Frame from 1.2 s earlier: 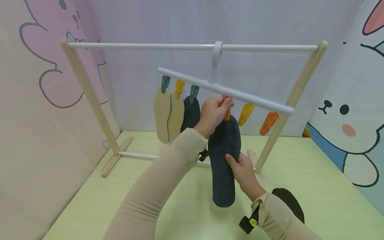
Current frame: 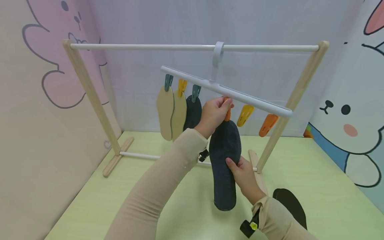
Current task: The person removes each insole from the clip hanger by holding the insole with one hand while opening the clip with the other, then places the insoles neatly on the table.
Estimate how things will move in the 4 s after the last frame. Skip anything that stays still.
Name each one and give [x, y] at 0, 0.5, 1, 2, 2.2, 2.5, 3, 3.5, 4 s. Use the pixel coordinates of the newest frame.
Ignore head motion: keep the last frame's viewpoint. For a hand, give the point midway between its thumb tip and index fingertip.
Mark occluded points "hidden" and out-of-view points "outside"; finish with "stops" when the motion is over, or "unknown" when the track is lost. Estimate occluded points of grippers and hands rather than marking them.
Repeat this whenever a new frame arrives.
dark blue insole: [224, 165] [226, 167] [228, 167] [241, 175] [245, 178] [254, 181] [263, 184] [270, 191] hidden
right hand: [225, 158] [226, 160] [229, 161] [241, 168] [245, 170] [254, 172] [262, 176] [267, 180] unknown

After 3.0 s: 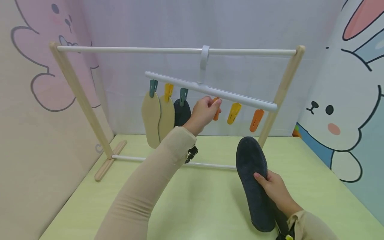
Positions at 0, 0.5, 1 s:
dark blue insole: [254, 183] [262, 189] hidden

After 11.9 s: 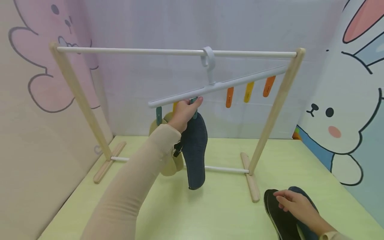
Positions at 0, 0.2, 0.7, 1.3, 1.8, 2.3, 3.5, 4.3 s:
dark blue insole: [195, 149] [200, 150] [204, 152] [202, 155] [203, 152] [203, 152] [207, 152] hidden
left hand: [199, 98] [203, 98] [203, 102] [203, 102] [203, 101] [205, 102] [204, 104] unknown
right hand: [274, 196] [257, 191] [236, 171] [213, 156] [208, 153] [208, 150] [214, 150] unknown

